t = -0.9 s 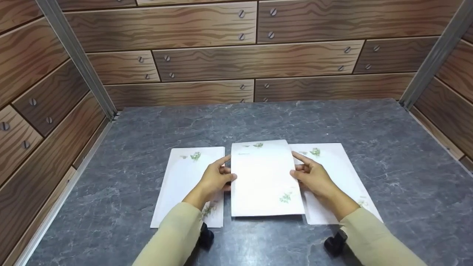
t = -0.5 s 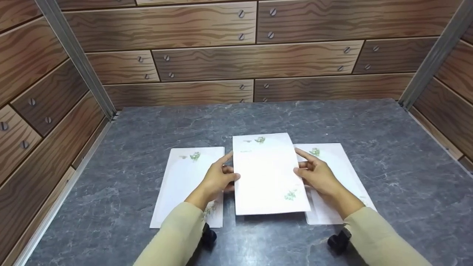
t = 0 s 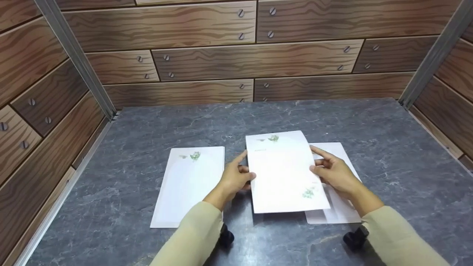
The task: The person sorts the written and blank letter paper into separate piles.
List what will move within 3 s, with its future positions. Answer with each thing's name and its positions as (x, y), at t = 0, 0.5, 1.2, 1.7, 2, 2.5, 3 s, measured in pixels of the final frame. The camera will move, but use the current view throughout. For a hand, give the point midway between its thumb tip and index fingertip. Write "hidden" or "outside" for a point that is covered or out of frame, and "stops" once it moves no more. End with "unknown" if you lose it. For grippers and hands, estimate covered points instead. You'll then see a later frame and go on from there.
written letter paper with green floral corners: (284, 171) (303, 176) (322, 179) (326, 183) (329, 182) stops
left hand: (257, 165) (275, 168) (293, 172) (297, 174) stops
right hand: (314, 160) (332, 164) (349, 168) (354, 171) (356, 173) (361, 173) (361, 172)

